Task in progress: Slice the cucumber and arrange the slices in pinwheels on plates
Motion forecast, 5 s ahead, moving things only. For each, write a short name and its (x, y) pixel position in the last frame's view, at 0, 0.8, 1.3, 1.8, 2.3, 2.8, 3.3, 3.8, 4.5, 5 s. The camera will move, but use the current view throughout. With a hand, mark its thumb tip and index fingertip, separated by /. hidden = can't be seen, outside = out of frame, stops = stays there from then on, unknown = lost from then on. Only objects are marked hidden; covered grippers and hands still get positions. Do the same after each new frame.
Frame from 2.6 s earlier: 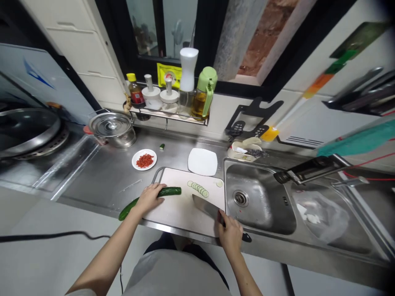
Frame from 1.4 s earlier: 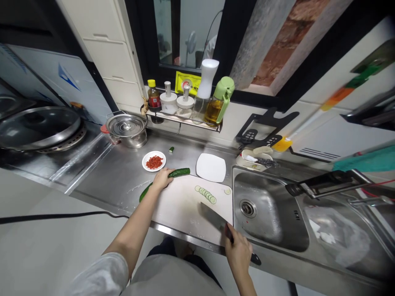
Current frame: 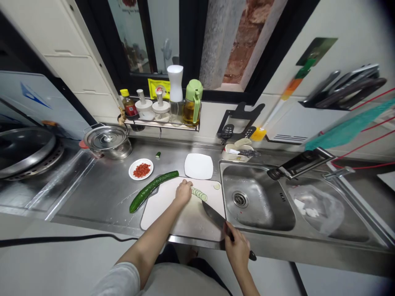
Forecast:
kitchen knife: (222, 223) (215, 214) (192, 213) (183, 214) (182, 214) (182, 214) (182, 215) (189, 223) (193, 225) (192, 225)
cucumber slice: (191, 188) (179, 196) (170, 203) (169, 203) (169, 203) (168, 203) (169, 203) (170, 202) (169, 203) (156, 204)
left hand: (190, 188)/(192, 185) (177, 196)/(178, 193) (166, 202)/(168, 199) (165, 203)/(166, 199) (166, 203)/(167, 199) (166, 203)/(167, 199) (166, 203)/(167, 199) (166, 203)/(167, 201) (165, 203)/(167, 201) (154, 205)/(155, 199)
right hand: (227, 231)/(226, 222) (220, 223)/(218, 217) (196, 218)/(197, 218) (190, 220)/(190, 220) (189, 221)/(188, 219) (190, 221)/(188, 218) (191, 223)/(187, 221) (200, 234)/(196, 231) (200, 233)/(198, 231) (199, 231)/(196, 228)

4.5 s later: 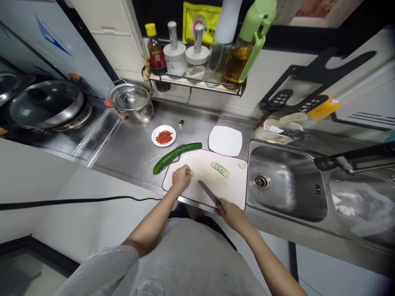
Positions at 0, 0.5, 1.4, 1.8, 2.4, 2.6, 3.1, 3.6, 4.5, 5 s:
kitchen knife: (214, 198) (213, 198) (251, 196) (252, 199) (247, 192) (244, 190) (221, 187) (206, 186) stops
cucumber slice: (191, 173) (179, 172) (180, 173) (180, 173) (180, 173) (180, 173) hidden hidden hidden hidden
cucumber slice: hidden hidden hidden hidden (226, 173) (215, 176) (195, 170) stops
left hand: (188, 173)/(189, 171) (176, 172)/(177, 168) (226, 175)/(229, 171) (228, 174)/(229, 174) (224, 172)/(226, 174) (213, 173)/(215, 174) (193, 168)/(195, 169) stops
right hand: (220, 206)/(217, 204) (220, 204)/(217, 201) (253, 205)/(251, 203) (253, 207)/(249, 206) (249, 201)/(245, 201) (246, 199)/(243, 199) (225, 194)/(224, 193) (213, 194)/(212, 193) (211, 193)/(210, 191) (213, 194)/(208, 191)

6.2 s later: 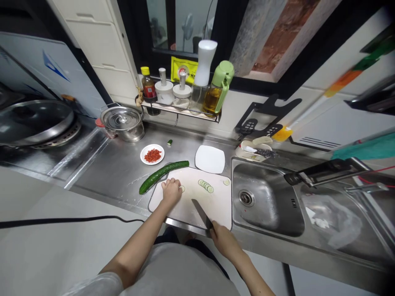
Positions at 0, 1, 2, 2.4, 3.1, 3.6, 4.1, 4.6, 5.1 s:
kitchen knife: (206, 219) (207, 212) (226, 206) (234, 209) (215, 206) (195, 206) (189, 203) stops
cucumber slice: (182, 189) (166, 190) (166, 191) (166, 191) hidden hidden hidden hidden hidden
cucumber slice: hidden hidden hidden (211, 190) (185, 192) (179, 189) stops
left hand: (180, 187)/(180, 187) (163, 189)/(165, 188) (196, 190)/(197, 187) (210, 189)/(212, 189) (183, 189)/(185, 190) (176, 186)/(178, 186) stops
right hand: (213, 229)/(209, 226) (212, 219)/(209, 216) (227, 215)/(227, 212) (235, 218)/(235, 215) (219, 214)/(218, 212) (200, 214)/(200, 213) (194, 211)/(194, 211) stops

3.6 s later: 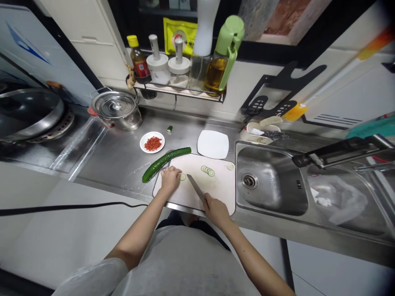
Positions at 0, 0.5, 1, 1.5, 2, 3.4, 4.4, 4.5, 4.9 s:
kitchen knife: (199, 192) (193, 190) (193, 190) (192, 190) (192, 190) (205, 200) (212, 196) (214, 194) (233, 192)
cucumber slice: (183, 177) (182, 178) (182, 178) (182, 178) (183, 177) (184, 177) (170, 178) stops
left hand: (179, 174)/(181, 174) (179, 176)/(181, 174) (179, 176)/(181, 174) (180, 176)/(182, 174) (180, 176)/(182, 174) (183, 178)/(184, 178) (168, 177)/(169, 177) (174, 177)/(174, 176) (210, 175)/(212, 171)
right hand: (204, 200)/(204, 199) (199, 197)/(199, 197) (199, 197)/(199, 196) (200, 199)/(198, 196) (201, 197)/(197, 195) (213, 209)/(211, 204) (216, 203)/(216, 199) (218, 203)/(218, 199) (236, 202)/(235, 202)

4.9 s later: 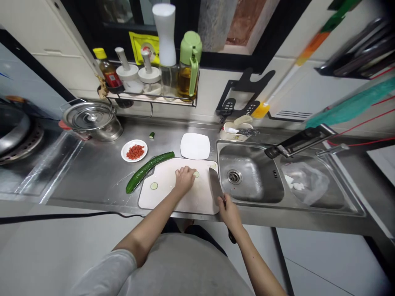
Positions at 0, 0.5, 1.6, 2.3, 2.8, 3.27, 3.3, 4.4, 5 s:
kitchen knife: (217, 189) (218, 192) (183, 194) (182, 194) (181, 193) (179, 192) (180, 192) (192, 206) (193, 203)
cucumber slice: (196, 174) (198, 176) (170, 183) (170, 184) (171, 182) (171, 182) (171, 182) (172, 182) (155, 184)
left hand: (194, 175)/(196, 172) (196, 175)/(198, 175) (169, 183)/(169, 179) (168, 182)/(169, 179) (168, 182)/(170, 179) (168, 182)/(170, 179) (168, 182)/(170, 179) (168, 182)/(170, 181) (151, 184)/(153, 181)
right hand: (219, 198)/(219, 198) (221, 200)/(220, 200) (189, 201)/(190, 200) (187, 200)/(188, 200) (190, 202)/(186, 199) (189, 200)/(185, 198) (189, 200)/(186, 198) (202, 215)/(198, 211) (201, 210)/(200, 206)

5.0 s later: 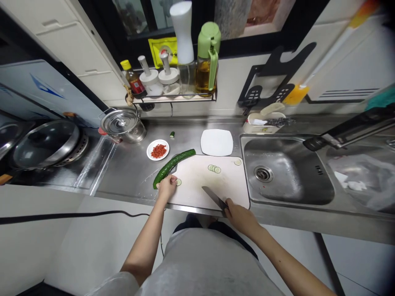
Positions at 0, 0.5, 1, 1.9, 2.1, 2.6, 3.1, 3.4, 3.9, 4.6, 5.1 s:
kitchen knife: (218, 201) (218, 198) (242, 195) (218, 191) (212, 191) (206, 190) (205, 189) (206, 190) (205, 190) (211, 194) (216, 201)
cucumber slice: hidden hidden (219, 170) (196, 178) stops
left hand: (175, 182)/(176, 179) (182, 178)/(183, 178) (217, 171)/(219, 167) (194, 177)/(196, 176) (192, 177)/(193, 177) (190, 177)/(192, 176) (191, 178)/(193, 176) (191, 178)/(193, 176) (191, 178)/(193, 176) (192, 178)/(192, 176) (194, 180)/(195, 179)
right hand: (227, 209)/(226, 205) (227, 206)/(226, 203) (248, 204)/(247, 201) (226, 199)/(224, 196) (220, 199)/(218, 197) (215, 198)/(213, 196) (215, 198)/(212, 195) (215, 198)/(212, 195) (216, 197)/(212, 195) (224, 206)/(218, 201) (227, 211)/(223, 207)

